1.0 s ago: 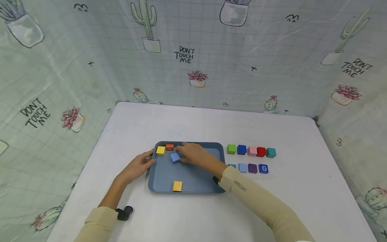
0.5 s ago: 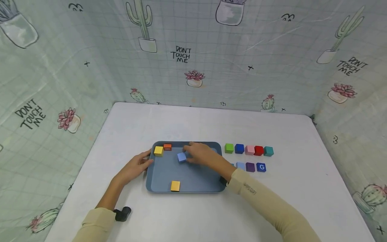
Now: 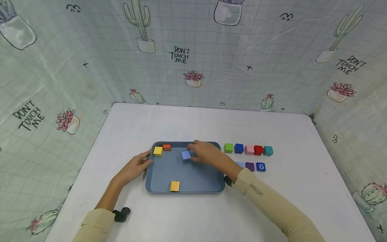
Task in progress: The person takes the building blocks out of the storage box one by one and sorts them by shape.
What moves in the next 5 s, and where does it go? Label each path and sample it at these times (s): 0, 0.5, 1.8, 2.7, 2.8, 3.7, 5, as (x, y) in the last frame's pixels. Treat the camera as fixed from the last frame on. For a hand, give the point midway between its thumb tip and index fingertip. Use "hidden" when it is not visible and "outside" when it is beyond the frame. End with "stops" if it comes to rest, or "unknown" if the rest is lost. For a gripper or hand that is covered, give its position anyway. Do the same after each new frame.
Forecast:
light blue cube block: (186, 155) (190, 156) (207, 153) (222, 151) (223, 151) (244, 156) (272, 163)
right hand: (188, 156) (193, 157) (209, 154) (225, 154) (226, 154) (247, 158) (276, 165)

